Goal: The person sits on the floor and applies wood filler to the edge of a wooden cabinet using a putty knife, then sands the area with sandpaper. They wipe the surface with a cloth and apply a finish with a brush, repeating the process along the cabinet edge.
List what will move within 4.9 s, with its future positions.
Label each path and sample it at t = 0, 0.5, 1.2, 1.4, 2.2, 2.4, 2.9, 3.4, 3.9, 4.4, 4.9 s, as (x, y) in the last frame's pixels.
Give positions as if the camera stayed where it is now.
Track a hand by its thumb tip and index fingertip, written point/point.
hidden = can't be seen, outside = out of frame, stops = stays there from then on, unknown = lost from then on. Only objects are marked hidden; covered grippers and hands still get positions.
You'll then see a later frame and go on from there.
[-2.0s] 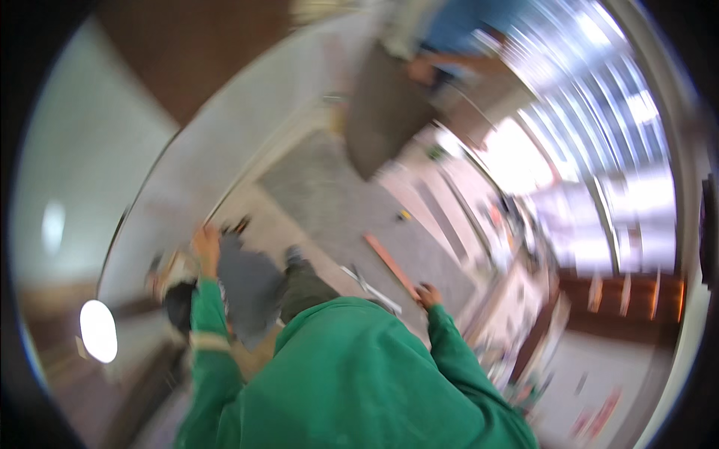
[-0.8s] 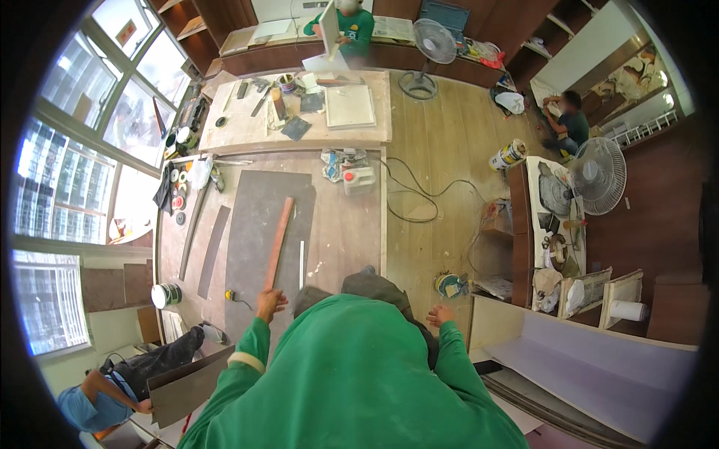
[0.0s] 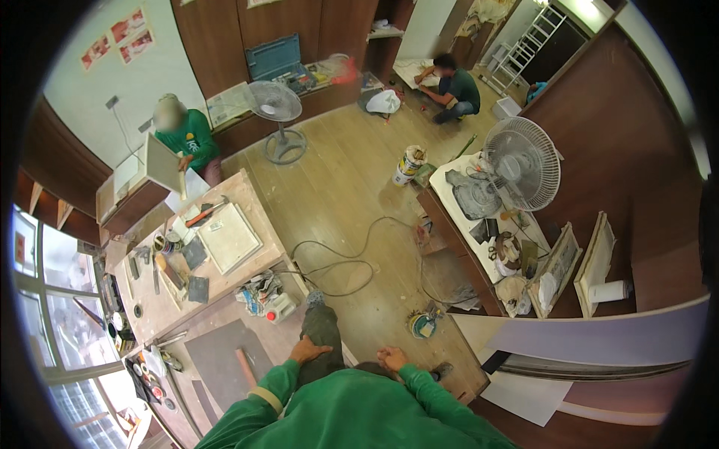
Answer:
left hand: (331, 350)/(304, 338) (325, 303)/(297, 297) (353, 227)/(339, 221) (358, 189)/(350, 184) (378, 132)/(376, 133) (389, 120)/(387, 121) (398, 115)/(401, 118) (389, 119)/(387, 121) (399, 109)/(399, 111) (411, 104)/(409, 105) (441, 142)/(441, 143)
right hand: (377, 353)/(377, 353) (330, 298)/(324, 295) (392, 211)/(390, 209) (386, 193)/(388, 194) (419, 145)/(419, 149) (423, 140)/(424, 143) (417, 142)/(416, 146) (410, 139)/(411, 143) (432, 148)/(433, 151) (422, 121)/(422, 123) (422, 124)/(423, 128)

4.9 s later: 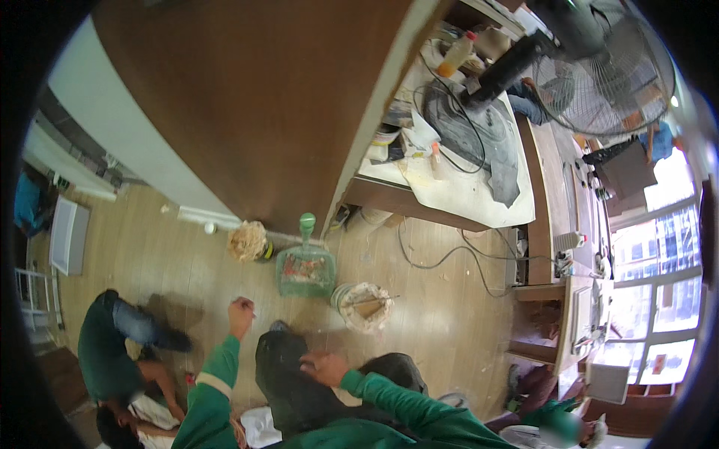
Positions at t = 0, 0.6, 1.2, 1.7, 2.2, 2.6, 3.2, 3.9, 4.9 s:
stained beige rag: (247, 240) (246, 233) (209, 232) (257, 320) (344, 334) (417, 324) (438, 318) (470, 214) (375, 75)
flat metal putty scraper blade: (386, 114) (386, 114) (386, 114) (386, 114) (386, 114) (386, 114) (402, 99) (424, 81) (272, 288)
left hand: (249, 305)/(251, 303) (240, 237)/(236, 231) (205, 244)/(204, 243) (243, 326)/(245, 308) (347, 341)/(336, 336) (332, 345)/(326, 339) (416, 127)/(403, 92) (424, 62)/(426, 48) (258, 342)/(252, 324)
right hand: (301, 369)/(300, 359) (292, 369)/(291, 358) (324, 374)/(320, 367) (375, 359)/(371, 356) (352, 346)/(346, 326) (429, 320)/(422, 306) (458, 316)/(447, 297) (488, 218)/(482, 190) (387, 87)/(387, 78)

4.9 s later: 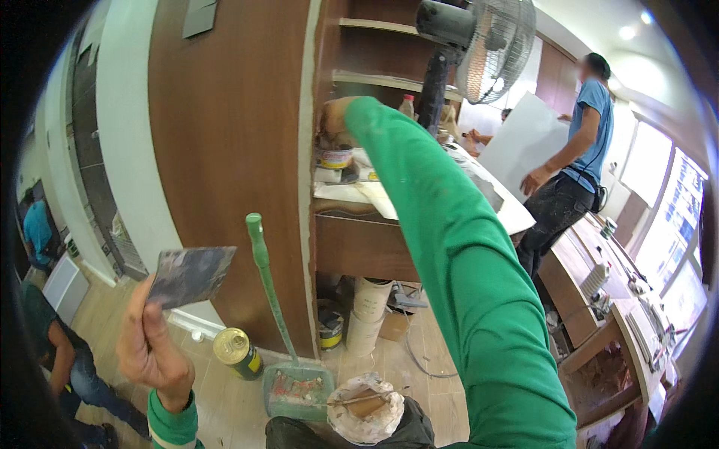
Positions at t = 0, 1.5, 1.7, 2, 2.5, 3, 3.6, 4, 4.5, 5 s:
stained beige rag: (326, 135) (514, 379) (500, 378) (482, 379) (470, 379) (392, 360) (283, 291) (285, 293) (286, 290) (302, 310)
flat metal putty scraper blade: (193, 276) hidden hidden hidden hidden (317, 145) stops
right hand: (334, 135)/(333, 131) (533, 347)/(519, 343) (521, 347)/(509, 337) (494, 346)/(485, 339) (483, 346)/(478, 336) (395, 322)/(386, 319) (293, 269)/(295, 248) (293, 265)/(297, 246) (293, 257)/(296, 241) (307, 278)/(309, 262)

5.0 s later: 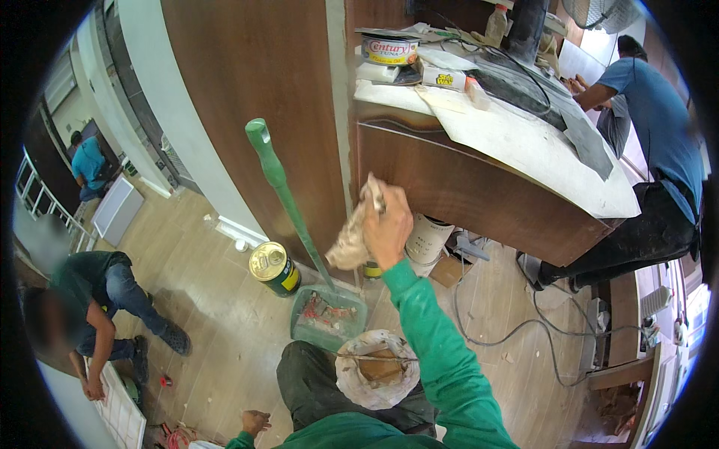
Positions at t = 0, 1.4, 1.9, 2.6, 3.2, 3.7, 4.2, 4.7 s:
stained beige rag: (353, 236) (352, 219) (360, 211) (361, 229) (365, 192) (364, 207) (377, 225) (377, 265)
left hand: (268, 414)/(269, 417) (315, 363)/(283, 361) (313, 361)/(282, 359) (313, 365)/(280, 362) (315, 361)/(282, 359) stops
right hand: (368, 198)/(374, 180) (369, 166)/(378, 160) (377, 158)/(390, 160) (377, 176)/(388, 178) (378, 132)/(390, 137) (374, 147)/(386, 149) (383, 162)/(397, 161) (377, 216)/(383, 215)

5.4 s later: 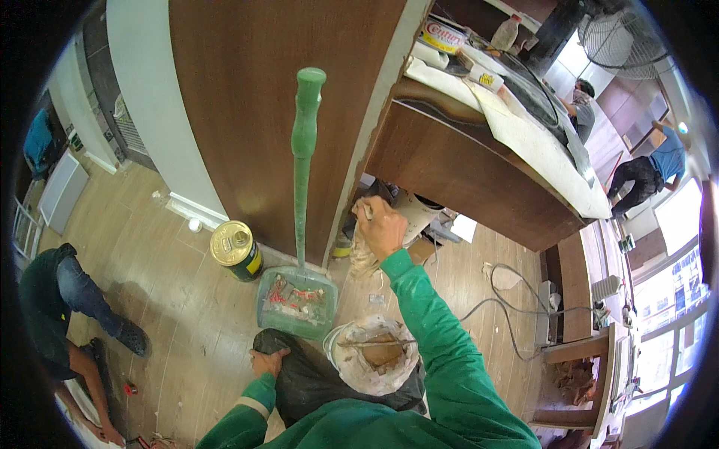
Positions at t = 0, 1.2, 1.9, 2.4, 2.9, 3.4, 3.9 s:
stained beige rag: (362, 254) (349, 208) (339, 207) (347, 216) (340, 215) (337, 211) (346, 215)
left hand: (287, 348)/(250, 351) (278, 353)/(247, 353) (246, 386)/(231, 387) (272, 374)/(251, 374) (249, 394)/(236, 400) (241, 395)/(234, 402) (250, 397)/(244, 406)
right hand: (360, 204)/(367, 203) (363, 160)/(370, 152) (357, 165)/(363, 155) (360, 178)/(366, 164) (357, 178)/(360, 165) (352, 173)/(361, 157) (363, 180)/(368, 166)

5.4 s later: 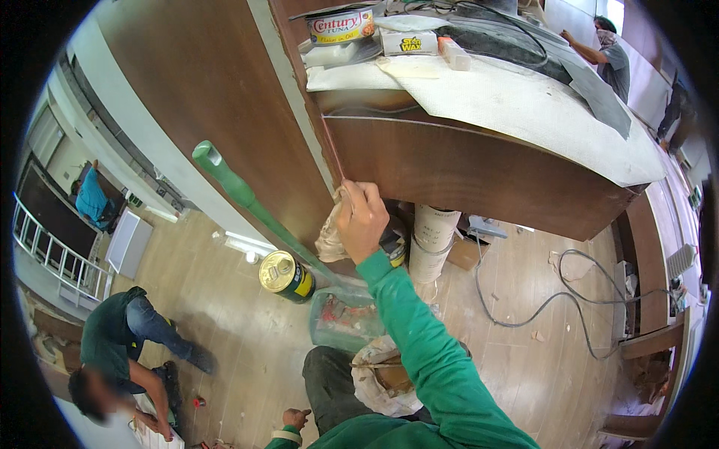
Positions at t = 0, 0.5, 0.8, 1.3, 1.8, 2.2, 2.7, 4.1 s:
stained beige rag: (330, 236) (307, 204) (303, 206) (308, 211) (318, 222) (304, 207) (314, 210) (308, 199)
left hand: (307, 409)/(306, 418) (305, 407)/(303, 415) (308, 408)/(305, 416) (287, 388)/(284, 395) unknown
right hand: (343, 194)/(344, 181) (328, 157)/(327, 140) (329, 153)/(325, 135) (325, 161)/(323, 139) (339, 164)/(336, 147) (319, 156)/(315, 134) (325, 158)/(321, 137) (320, 146)/(318, 119)

